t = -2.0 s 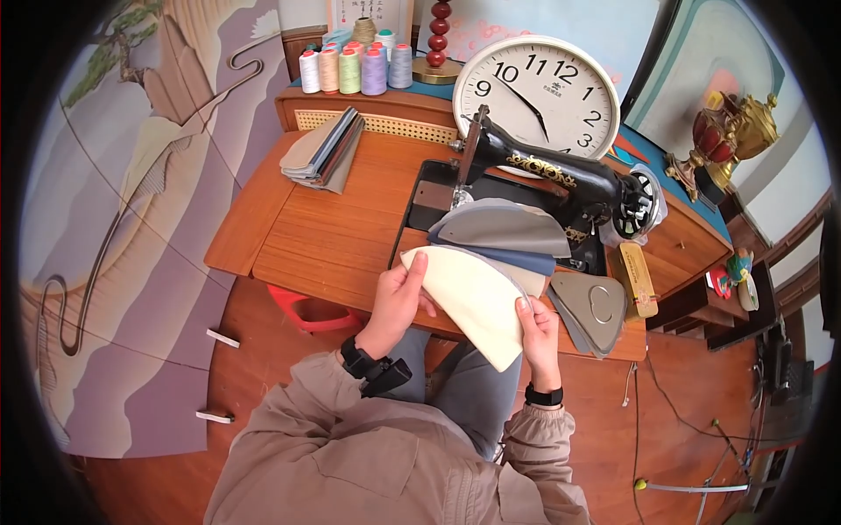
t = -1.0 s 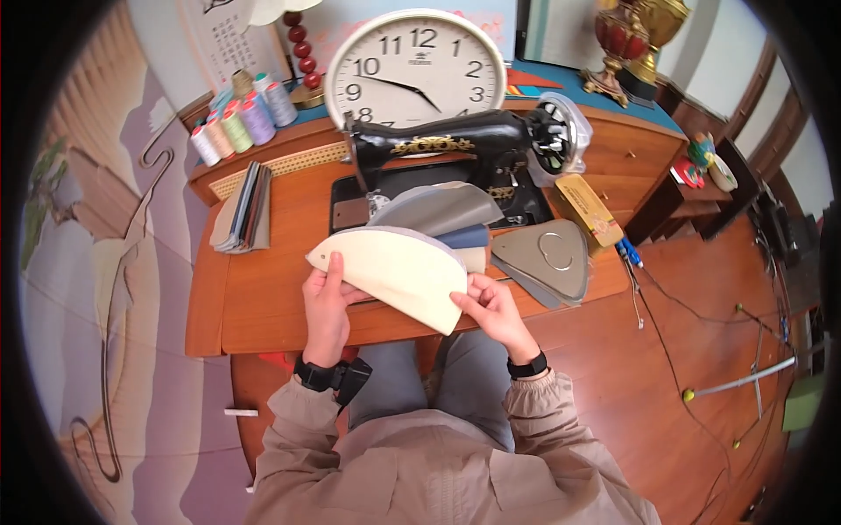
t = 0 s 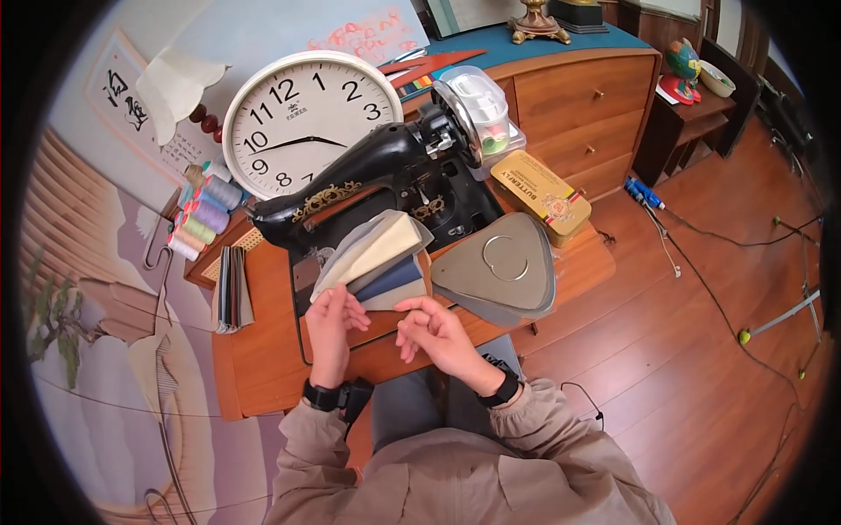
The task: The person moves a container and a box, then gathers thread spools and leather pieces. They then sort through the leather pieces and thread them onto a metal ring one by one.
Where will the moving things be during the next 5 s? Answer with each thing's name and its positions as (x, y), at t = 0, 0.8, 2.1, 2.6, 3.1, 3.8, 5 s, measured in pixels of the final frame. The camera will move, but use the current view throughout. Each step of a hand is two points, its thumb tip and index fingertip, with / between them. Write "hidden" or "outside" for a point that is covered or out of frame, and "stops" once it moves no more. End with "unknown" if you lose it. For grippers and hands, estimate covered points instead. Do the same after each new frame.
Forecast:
metal binder ring: (505, 257) (505, 257) (505, 257) (505, 265) (505, 260) (465, 279) (351, 349)
left hand: (343, 291)/(353, 293) (411, 296)/(404, 250) (344, 380)/(337, 352) (345, 383)/(338, 355) (343, 378)/(339, 356) (351, 363)/(351, 349) (318, 344)/(332, 349)
right hand: (404, 324)/(396, 309) (395, 339)/(388, 325) (478, 301)/(481, 283) (488, 289)/(496, 286) (497, 285)/(502, 279) (447, 307)/(451, 297) (361, 344)/(362, 317)

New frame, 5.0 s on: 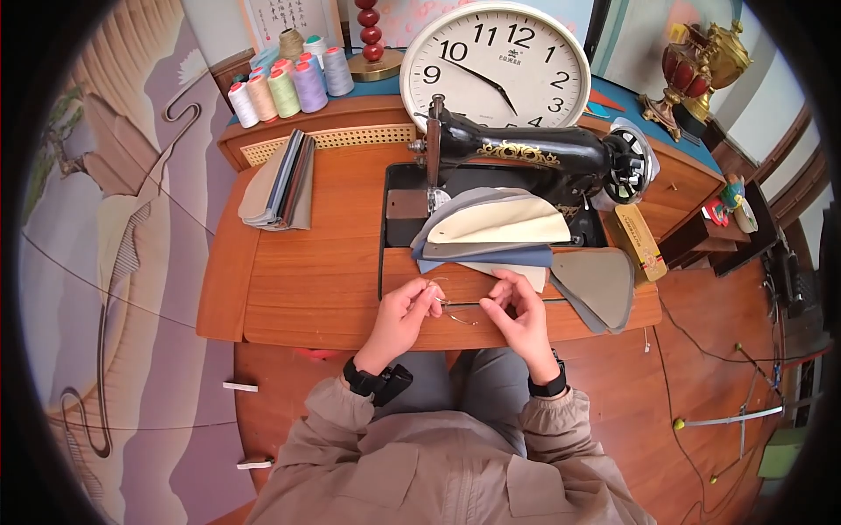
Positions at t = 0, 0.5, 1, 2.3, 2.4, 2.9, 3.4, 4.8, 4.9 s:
taupe triangular leather piece: (598, 282) (598, 282) (598, 282) (515, 281) (510, 281) (510, 281) (497, 291) (488, 321) (489, 321)
left hand: (433, 288)/(442, 298) (421, 281)/(430, 297) (448, 309)/(455, 303) (445, 310)/(449, 316) (444, 311)/(448, 318) (447, 313)/(447, 324) (441, 304)/(444, 314) (447, 315)/(453, 310) (446, 316)/(452, 309)
right hand: (480, 305)/(492, 278) (473, 312)/(473, 308) (482, 307)/(478, 302) (497, 296)/(496, 290) (496, 297)/(493, 291) (489, 303)/(483, 297) (482, 315)/(476, 310) (564, 275)/(566, 269) (567, 274)/(568, 270)

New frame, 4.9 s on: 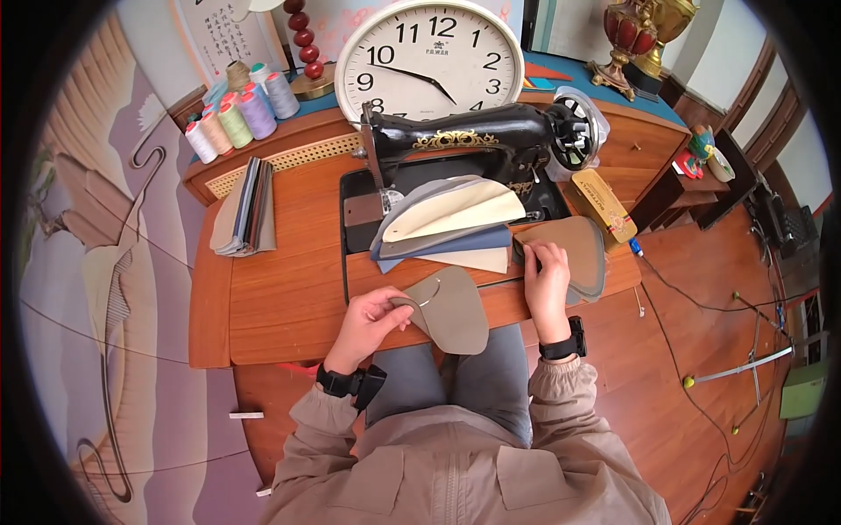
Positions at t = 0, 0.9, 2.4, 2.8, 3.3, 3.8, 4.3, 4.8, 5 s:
taupe triangular leather piece: (451, 308) (437, 331) (434, 346) (422, 327) (419, 321) (416, 326) (419, 337) (415, 330) hidden
brown triangular leather piece: (572, 248) (445, 276) (435, 288) (454, 318) (453, 310) (450, 315) (444, 330) (444, 335) (417, 326)
olive-gray triangular leather piece: hidden (563, 256) (563, 256) (563, 256) (570, 250) (571, 253) (475, 282) (466, 283) (455, 299)
right hand: (528, 250)/(529, 246) (451, 291)/(448, 285) (433, 308)/(435, 306) (458, 289)/(458, 286) (525, 252)/(531, 247) (529, 250)/(530, 248) (460, 290)/(454, 285) (457, 304)/(448, 297) (441, 322)/(435, 315)

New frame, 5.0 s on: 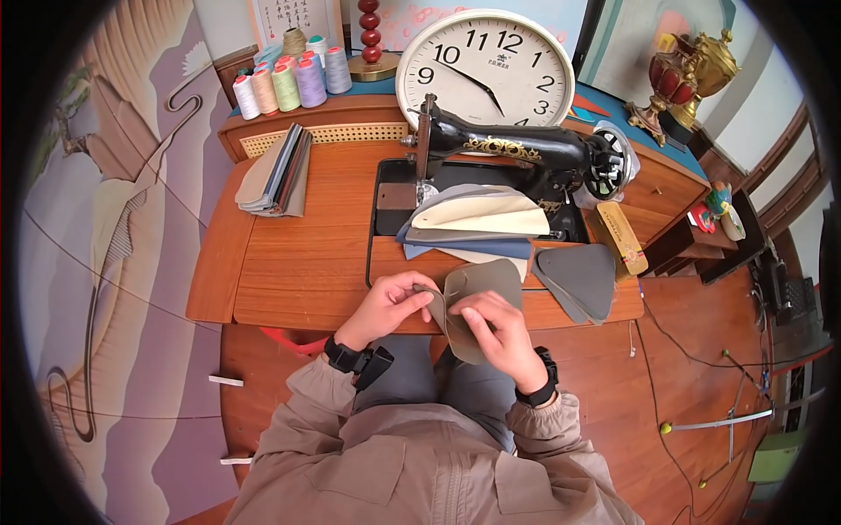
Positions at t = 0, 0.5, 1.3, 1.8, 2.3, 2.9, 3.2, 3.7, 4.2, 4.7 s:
brown triangular leather piece: (440, 312) (449, 326) (470, 273) (470, 275) (469, 274) (467, 274) (467, 274) (468, 274) (468, 274) hidden
olive-gray triangular leather piece: (484, 291) (477, 303) (483, 316) (482, 320) (481, 320) (481, 320) (480, 321) (481, 320) (482, 320) (471, 330)
dark gray triangular leather piece: (580, 277) (580, 277) (590, 271) (592, 274) (589, 272) (589, 272) (589, 271) (588, 271) (588, 273) (504, 280)
right hand: (463, 313)/(458, 306) (459, 300)/(449, 298) (554, 270)/(556, 266) (555, 275)/(557, 265) (559, 281)/(561, 268) (561, 281)/(563, 270) (561, 280)/(561, 270) (567, 277)/(566, 276) (548, 275)/(554, 264) (477, 281)/(472, 272)

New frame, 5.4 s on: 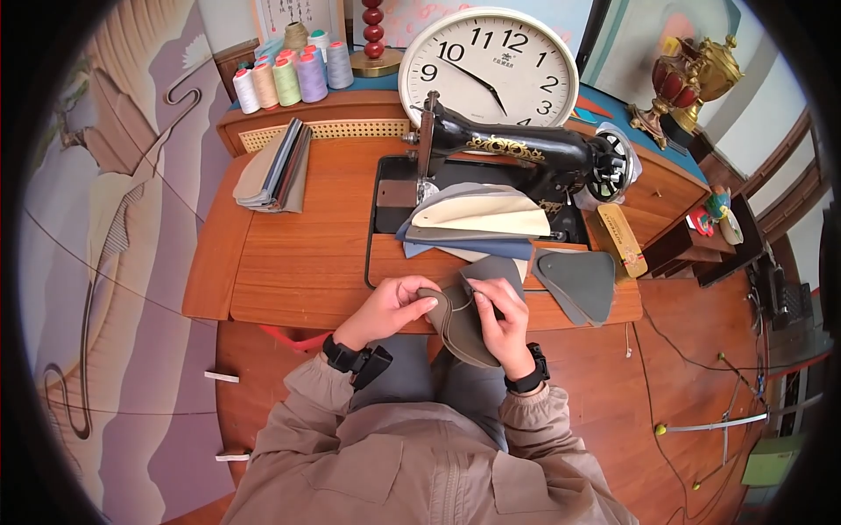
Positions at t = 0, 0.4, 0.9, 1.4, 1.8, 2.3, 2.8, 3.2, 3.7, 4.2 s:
metal binder ring: (456, 301) (456, 294) (461, 289) (455, 290) (455, 288) (457, 289) (460, 303) (462, 303) (461, 292) (429, 307)
dark gray triangular leather piece: (495, 280) (491, 286) (472, 309) (477, 316) (477, 315) (477, 317) (471, 337) (473, 338) hidden hidden
dark green triangular leather piece: (581, 282) (581, 282) (581, 282) (588, 278) (588, 278) (573, 272) (487, 284) (482, 287) (485, 301) (492, 314)
left hand: (434, 303)/(443, 297) (431, 299)/(439, 292) (434, 308)/(445, 294) (434, 302)/(441, 294) (434, 302)/(441, 294) (434, 302)/(443, 294) (435, 306)/(445, 299) (435, 308)/(446, 301) (432, 301)/(440, 292) (438, 337)/(449, 299)
right hand: (477, 294)/(471, 284) (471, 305)/(462, 305) (472, 298)/(464, 294) (551, 279)/(559, 268) (546, 273)/(556, 269) (550, 280)/(550, 278) (484, 287)/(479, 277) (494, 297)/(483, 285) (466, 318)/(465, 312) (455, 302)/(463, 280)

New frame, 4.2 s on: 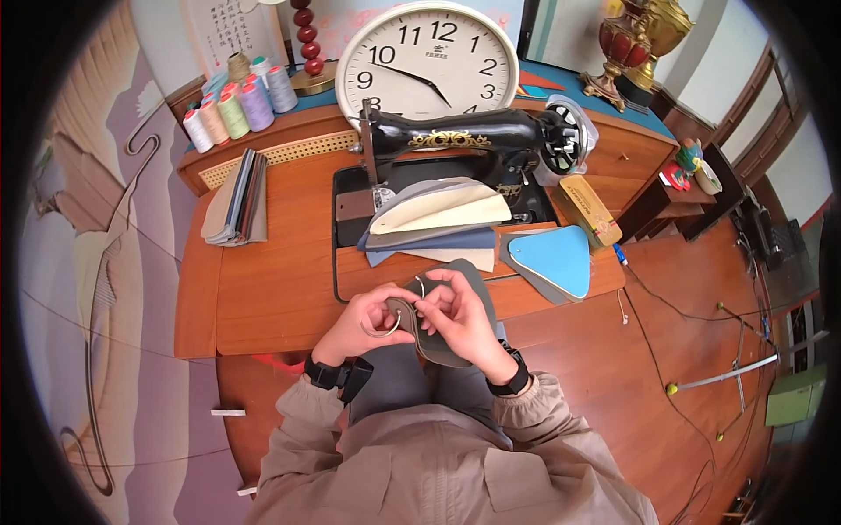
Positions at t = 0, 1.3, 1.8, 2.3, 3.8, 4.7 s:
metal binder ring: (397, 312) (426, 298) (425, 295) (421, 305) (403, 294) hidden
dark green triangular leather piece: (457, 310) (451, 311) (449, 311) (450, 311) (433, 344) (422, 334)
bright blue triangular leather piece: (555, 257) (555, 257) (555, 257) (558, 256) (461, 292) (425, 290)
left hand: (411, 341)/(415, 301) (407, 328)/(412, 291) (402, 309)/(411, 292) (401, 302)/(409, 293) (393, 294)/(402, 287) (371, 290)/(381, 276)
right hand: (421, 304)/(427, 280) (436, 292)/(434, 293) (453, 284)/(454, 283) (523, 261)/(527, 256) (439, 311)/(436, 306) (439, 282)/(432, 272)

